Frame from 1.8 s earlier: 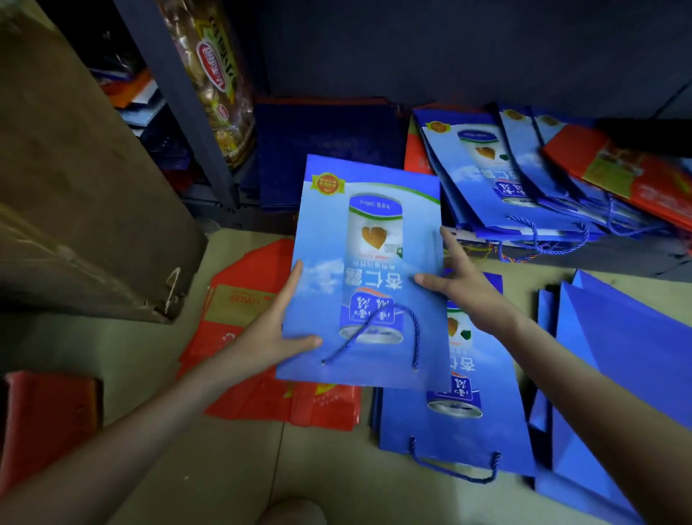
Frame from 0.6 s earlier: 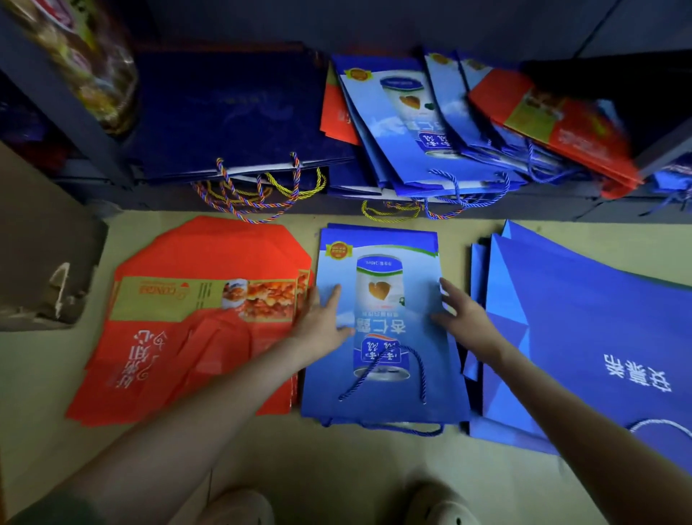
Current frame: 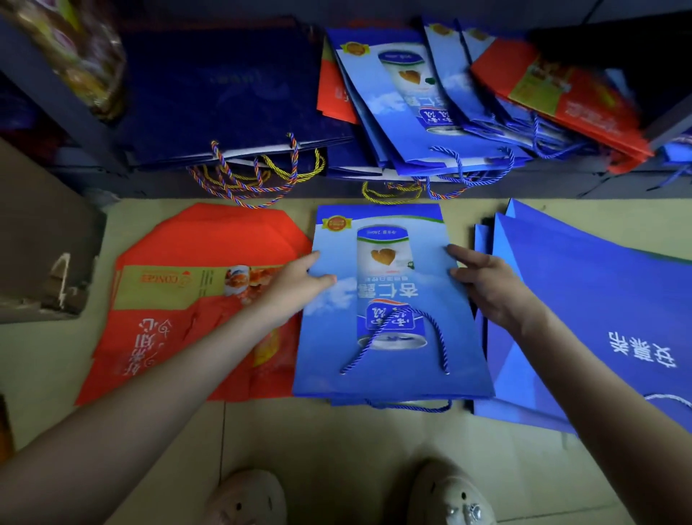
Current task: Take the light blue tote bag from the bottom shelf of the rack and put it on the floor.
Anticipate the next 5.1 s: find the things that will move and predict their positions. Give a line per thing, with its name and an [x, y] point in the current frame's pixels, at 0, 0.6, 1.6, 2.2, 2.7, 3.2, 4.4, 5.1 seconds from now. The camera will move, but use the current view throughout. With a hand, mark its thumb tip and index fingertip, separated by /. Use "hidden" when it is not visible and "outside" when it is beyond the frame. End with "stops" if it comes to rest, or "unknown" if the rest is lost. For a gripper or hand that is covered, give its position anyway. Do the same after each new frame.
light blue almond drink tote bag: [416, 97] [416, 97] [372, 182] [318, 338] [408, 288] [348, 265] stops
light blue almond drink tote bag: hidden hidden [371, 57] [371, 57] [371, 57] [371, 57] [303, 288] [423, 292]
left hand: [333, 277]/[315, 250] [381, 245]/[381, 186] [311, 246]/[303, 172] [288, 367]/[244, 310] [367, 322]/[348, 275] [368, 246]/[357, 190] [273, 319]/[243, 263] [381, 338]/[364, 289]
right hand: [451, 272]/[445, 248] [454, 199]/[469, 145] [417, 201]/[453, 153] [357, 327]/[351, 259] [445, 295]/[452, 265] [404, 168]/[406, 119] [374, 307]/[368, 243] [460, 307]/[466, 274]

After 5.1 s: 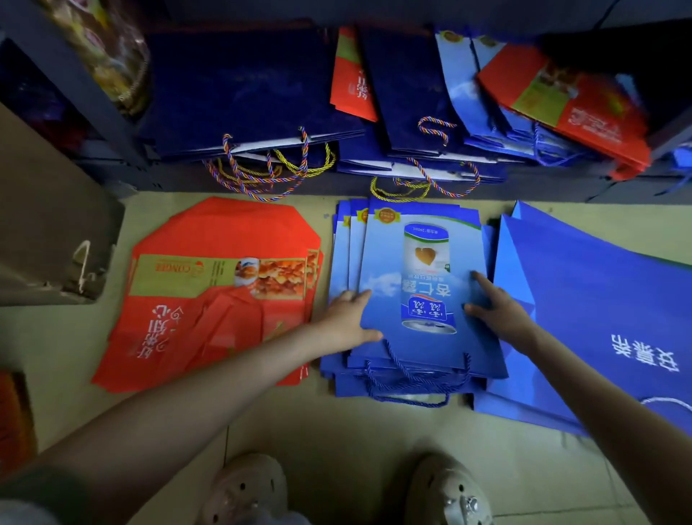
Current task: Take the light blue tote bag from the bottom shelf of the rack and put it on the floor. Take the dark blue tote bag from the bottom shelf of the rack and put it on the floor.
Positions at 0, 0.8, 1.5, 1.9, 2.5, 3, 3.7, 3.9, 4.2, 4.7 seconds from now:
light blue almond drink tote bag: [427, 287] [388, 286] stops
dark blue tote bag with red band: [249, 89] [249, 89] [235, 117] [263, 181] [306, 229] [297, 215] [485, 202] [558, 239] [600, 301] [630, 334]
left hand: [385, 331]/[370, 284] [209, 146]/[224, 100] [117, 183]/[136, 137] [212, 250]/[182, 206] [248, 277]/[197, 212] [249, 288]/[201, 230] [427, 241]/[392, 156] [489, 272]/[478, 185] [542, 344]/[546, 256] [561, 368]/[573, 285]
right hand: [463, 305]/[471, 272] [343, 205]/[336, 147] [358, 109]/[338, 78] [357, 224]/[349, 155] [386, 242]/[397, 206] [378, 259]/[425, 173] [528, 275]/[598, 202] [584, 309]/[660, 255] [629, 344]/outside [659, 361]/outside

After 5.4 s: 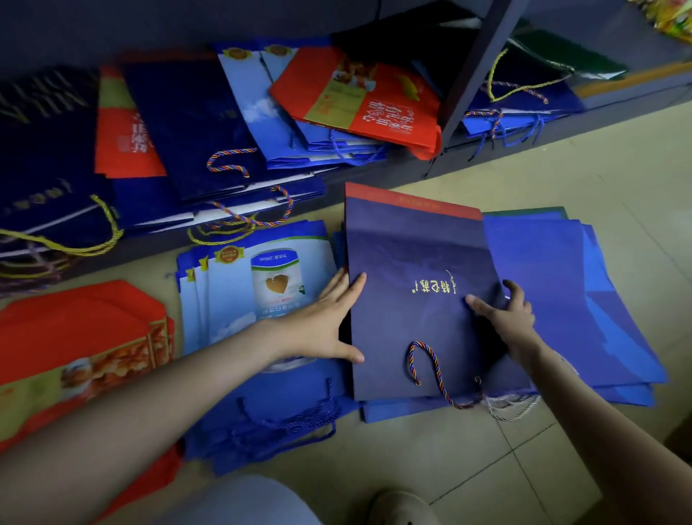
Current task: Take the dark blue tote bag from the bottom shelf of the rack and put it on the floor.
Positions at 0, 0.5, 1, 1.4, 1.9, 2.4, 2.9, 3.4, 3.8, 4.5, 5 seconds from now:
dark blue tote bag with red band: [424, 290] [331, 325] [227, 389] [107, 448] [82, 498] [93, 490] stops
dark blue Milk Deluxe tote bag with yellow handles: [45, 162] [45, 162] [45, 162] [45, 162] [45, 162] [45, 162] [1, 183] outside [26, 368] outside [31, 499]
left hand: [368, 356]/[364, 270] [248, 402]/[204, 320] [90, 468]/[42, 432] outside [35, 470]/outside [19, 277]/outside outside outside outside outside/[9, 512] outside
right hand: [462, 296]/[502, 281] [348, 355]/[385, 316] [233, 401]/[267, 352] [111, 477]/[120, 376] [82, 459]/[77, 388] [94, 250]/[16, 184] [70, 254]/[35, 176] [28, 353]/outside [85, 362]/[93, 271] [117, 523]/[93, 433] [107, 444]/[85, 436]

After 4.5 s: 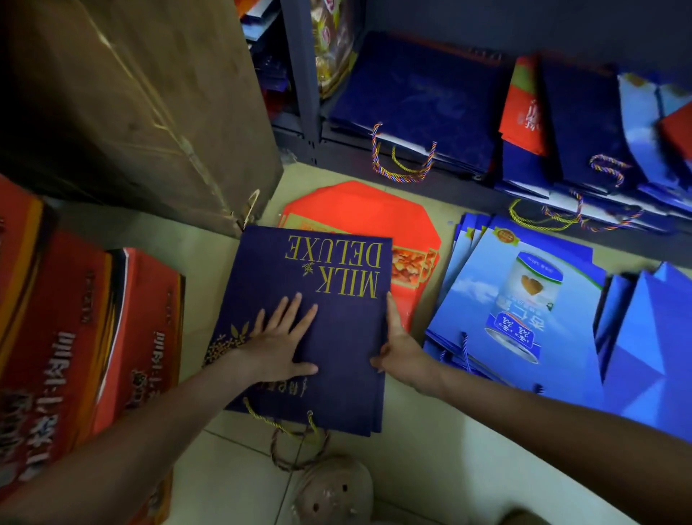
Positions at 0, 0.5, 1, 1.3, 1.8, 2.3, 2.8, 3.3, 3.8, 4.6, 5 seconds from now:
dark blue Milk Deluxe tote bag with yellow handles: [308, 323] [325, 304] [340, 300] [314, 316] [310, 318] [311, 318] [300, 325] [305, 325] [311, 311] stops
dark blue tote bag with red band: [586, 124] [586, 124] [586, 124] [586, 124] [586, 124] [586, 124] [586, 124] [586, 124] [586, 124] [600, 113] [569, 143]
left hand: [317, 368]/[315, 302] [324, 318]/[304, 275] [301, 295]/[252, 270] [277, 316]/[228, 298] [344, 318]/[318, 272] [393, 314]/[348, 254] [365, 326]/[349, 286] [281, 325]/[223, 299] [389, 272]/[365, 214] [517, 203]/[539, 139] [539, 182]/[497, 145]
right hand: [369, 359]/[383, 292] [396, 305]/[390, 290] [415, 305]/[409, 294] [390, 334]/[376, 318] [379, 303]/[371, 299] [388, 309]/[359, 284] [382, 323]/[364, 292] [366, 327]/[373, 288] [443, 245]/[448, 199] [582, 174]/[595, 163] [532, 210]/[523, 198]

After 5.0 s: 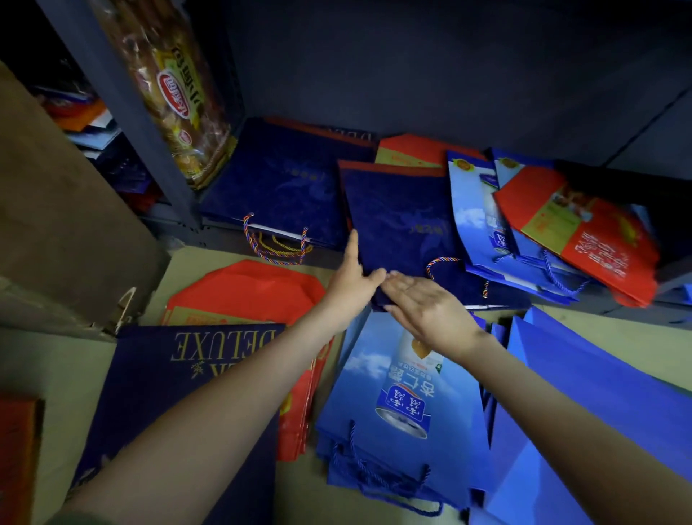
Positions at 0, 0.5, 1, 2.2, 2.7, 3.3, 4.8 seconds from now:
dark blue tote bag with red band: [411, 229] [360, 259] [239, 341] [211, 408] [211, 408] [211, 408] hidden
dark blue tote bag with red band: [290, 179] [290, 179] [290, 179] [290, 179] [288, 181] [263, 218] [173, 454]
left hand: [390, 268]/[356, 231] [282, 302]/[287, 259] [150, 408]/[149, 348] [271, 256]/[275, 211] [282, 238]/[290, 225] [259, 278]/[275, 255] [118, 460]/[82, 417]
right hand: [384, 299]/[383, 281] [426, 288]/[446, 262] [336, 347]/[340, 330] [353, 288]/[334, 237] [357, 263]/[358, 217] [325, 237]/[349, 193] [260, 472]/[276, 394]

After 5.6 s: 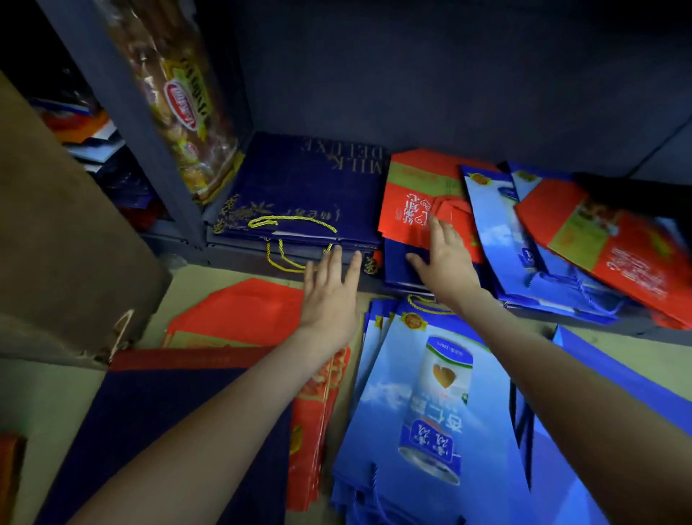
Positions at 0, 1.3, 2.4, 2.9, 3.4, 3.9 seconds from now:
dark blue tote bag with red band: [173, 444] [173, 444] [158, 498] [165, 488] [156, 490] [133, 511]
red congee tote bag: [430, 203] [302, 287] [376, 343] [389, 341] [413, 347] [391, 374]
left hand: [353, 294]/[354, 242] [239, 397]/[200, 323] [312, 479]/[292, 398] [299, 491]/[295, 412] [297, 486]/[298, 438] [265, 491]/[273, 441]
right hand: [412, 253]/[433, 215] [361, 343]/[385, 296] [469, 388]/[440, 335] [482, 391]/[456, 335] [516, 397]/[496, 331] [485, 412]/[465, 347]

